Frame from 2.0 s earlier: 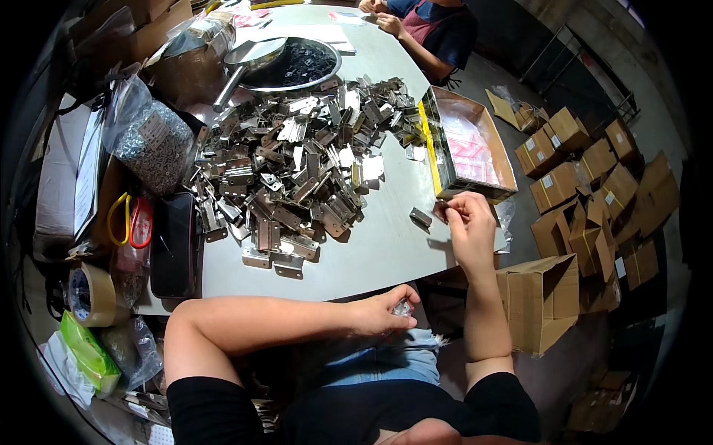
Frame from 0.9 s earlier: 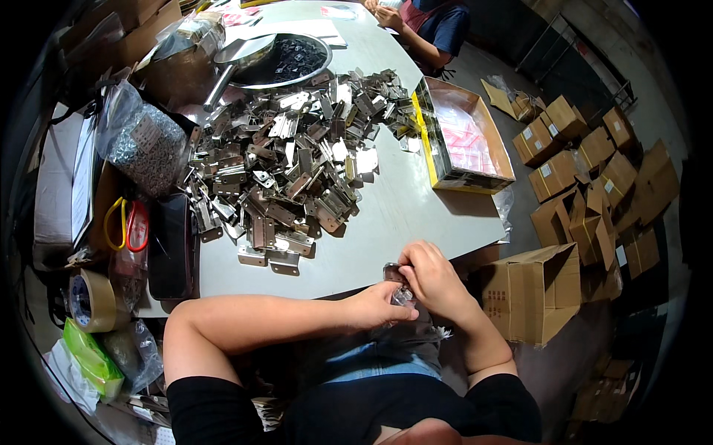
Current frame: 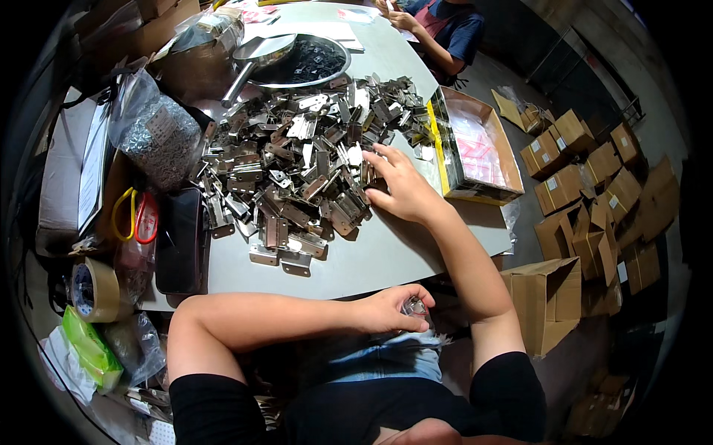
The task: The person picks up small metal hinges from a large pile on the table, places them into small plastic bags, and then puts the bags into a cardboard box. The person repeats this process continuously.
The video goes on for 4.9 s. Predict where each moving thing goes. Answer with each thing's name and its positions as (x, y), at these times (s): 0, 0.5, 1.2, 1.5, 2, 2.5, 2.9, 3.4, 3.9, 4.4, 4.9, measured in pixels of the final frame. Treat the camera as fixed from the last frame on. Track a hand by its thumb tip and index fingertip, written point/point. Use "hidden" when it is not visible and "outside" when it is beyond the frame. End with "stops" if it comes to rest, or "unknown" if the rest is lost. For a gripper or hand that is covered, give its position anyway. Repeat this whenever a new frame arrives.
small clear zip bag: (414, 307) (411, 305) (410, 307) (410, 307) (405, 307) (410, 309) (410, 306) (410, 307) (408, 307) (420, 276) (411, 258)
small metal hinge: hidden (421, 214) (421, 211) (421, 211) (421, 211) (421, 211) (434, 233) (427, 300) hidden hidden hidden
small metal hinge: hidden (431, 237) (438, 251) (436, 231) (436, 230) (431, 214) (434, 231) (430, 297) hidden hidden hidden
left hand: (428, 329)/(432, 310) (426, 326)/(426, 310) (425, 328)/(426, 312) (424, 327)/(426, 309) (426, 327)/(429, 305) (425, 328)/(426, 310) (424, 326)/(426, 308) (427, 326)/(427, 302) (429, 326)/(427, 300) (419, 297)/(427, 264) (411, 255)/(409, 251)
right hand: (374, 182)/(373, 157) (430, 219)/(431, 212) (442, 250)/(435, 234) (445, 243)/(450, 234) (418, 311)/(414, 304) (435, 223)/(435, 210) (442, 237)/(443, 234) (436, 303)/(435, 291) (420, 311)/(420, 299) (429, 298)/(434, 286) (422, 261)/(427, 251)

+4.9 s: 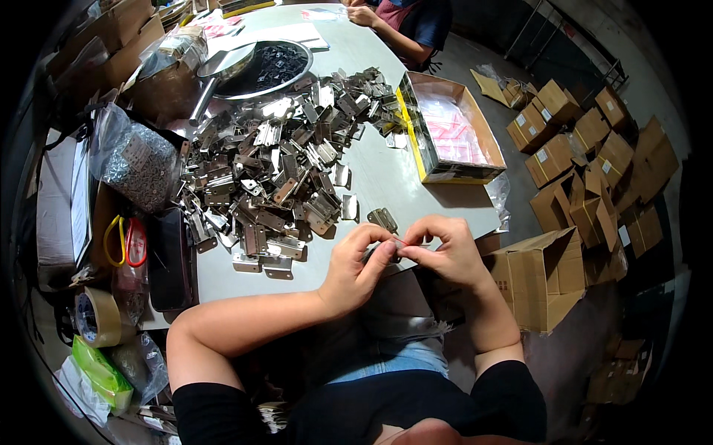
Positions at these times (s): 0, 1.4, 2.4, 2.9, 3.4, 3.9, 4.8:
small clear zip bag: hidden hidden (428, 265) (411, 292) (409, 296) (400, 301) (403, 302)
left hand: (391, 246)/(390, 243) (387, 257)/(382, 248) (408, 276)/(407, 273) (413, 293)/(413, 296) (407, 299)/(402, 296) (403, 314)/(411, 275) (418, 316)/(416, 302)
right hand: (404, 251)/(408, 241) (461, 139)/(471, 144) (433, 285)/(450, 265) (423, 304)/(423, 286) (420, 324)/(417, 303) (415, 331)/(406, 315) (398, 210)/(394, 206)

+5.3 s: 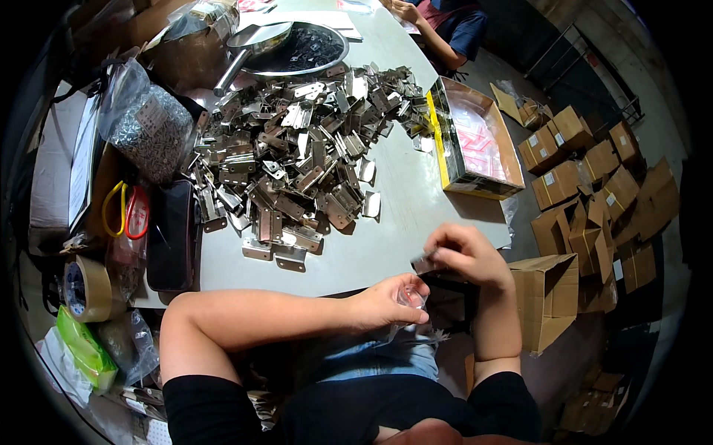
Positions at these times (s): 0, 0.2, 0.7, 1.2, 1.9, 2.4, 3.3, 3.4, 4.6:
small metal hinge: (424, 263) (415, 292) hidden hidden hidden hidden hidden hidden hidden
small metal hinge: (371, 205) (371, 205) (376, 208) (372, 172) hidden hidden hidden hidden hidden
small metal hinge: hidden hidden hidden hidden hidden (360, 151) (408, 174) (403, 182) hidden
right hand: (434, 261)/(428, 254) (426, 294)/(424, 280) (380, 211)/(376, 199) (387, 179)/(372, 167) (423, 296)/(414, 282) (367, 154)/(374, 152) (419, 173)/(419, 165) (413, 180)/(413, 171) (428, 297)/(424, 287)

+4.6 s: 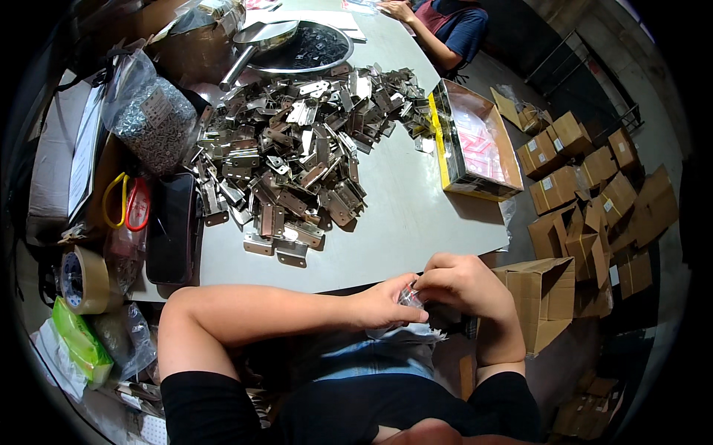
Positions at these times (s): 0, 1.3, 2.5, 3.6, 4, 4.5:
small clear zip bag: (410, 298) (400, 341) (402, 318) (407, 302) (408, 309) (401, 310)
small metal hinge: (338, 208) (338, 214) (423, 233) (433, 250) (437, 256) (418, 291)
left hand: (427, 318)/(428, 296) (432, 334)/(432, 322) (423, 315)/(420, 303) (423, 319)/(425, 293) (423, 325)/(427, 297) (424, 314)/(421, 299)
right hand: (426, 295)/(422, 285) (357, 222)/(337, 208) (440, 227)/(439, 222) (441, 240)/(440, 227) (437, 261)/(431, 253) (421, 299)/(412, 290)

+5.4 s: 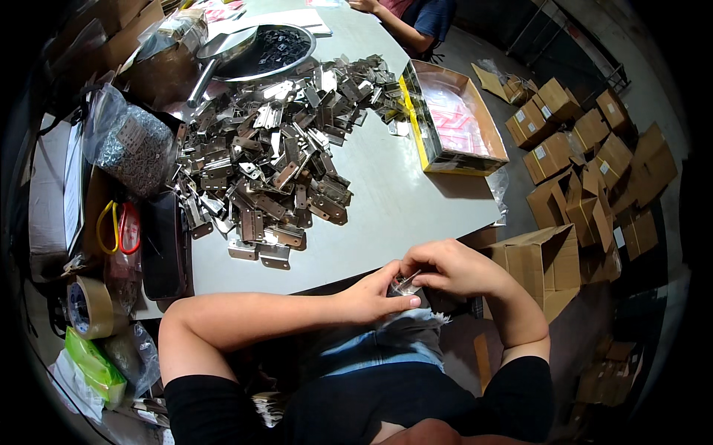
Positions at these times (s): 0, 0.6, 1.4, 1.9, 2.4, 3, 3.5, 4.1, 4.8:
small clear zip bag: (401, 289) (394, 301) (390, 237) (395, 228) (409, 240) hidden hidden hidden hidden
small clear zip bag: hidden hidden hidden hidden hidden hidden hidden (413, 197) (412, 251)
left hand: (419, 303)/(417, 275) (420, 291)/(421, 276) (403, 248)/(398, 210) (386, 223)/(386, 221) (389, 229)/(386, 231) (383, 235)/(380, 229) (388, 235)/(385, 228) (396, 245)/(387, 203) (410, 258)/(399, 256)
right hand: (414, 285)/(402, 272) (418, 301)/(407, 287) (402, 245)/(402, 232) (402, 228)/(405, 216) (436, 244)/(444, 242) (544, 220)/(548, 224) (467, 118)/(463, 112) (446, 185)/(438, 179) (430, 265)/(433, 250)

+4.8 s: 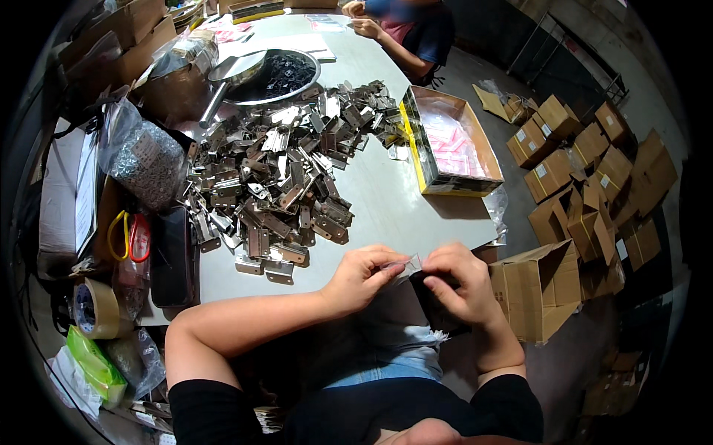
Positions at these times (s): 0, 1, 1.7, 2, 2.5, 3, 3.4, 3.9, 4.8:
small clear zip bag: (410, 268) (409, 323) (406, 318) (405, 311) (402, 308) (404, 316) (404, 312) (398, 293) (404, 314)
small metal hinge: hidden hidden (421, 217) (400, 236) hidden hidden hidden hidden hidden
small metal hinge: hidden hidden (379, 218) (379, 218) (379, 218) (371, 209) (369, 212) (398, 282) hidden
small metal hinge: hidden hidden (350, 214) (350, 214) (350, 214) (350, 214) (369, 215) (399, 284) hidden
small metal hinge: hidden hidden hidden hidden hidden (348, 202) (348, 202) (348, 202) (341, 228)
left hand: (408, 275)/(398, 274) (408, 340)/(416, 320) (410, 334)/(414, 315) (412, 329)/(414, 313) (414, 323)/(415, 310) (414, 331)/(413, 317) (415, 329)/(413, 316) (419, 306)/(418, 290) (419, 335)/(420, 320)
right hand: (426, 281)/(429, 267) (348, 236)/(327, 223) (428, 216)/(428, 214) (408, 237)/(408, 230) (392, 253)/(394, 248) (359, 211)/(377, 203) (365, 212)/(376, 205) (410, 275)/(409, 269) (352, 228)/(353, 223)

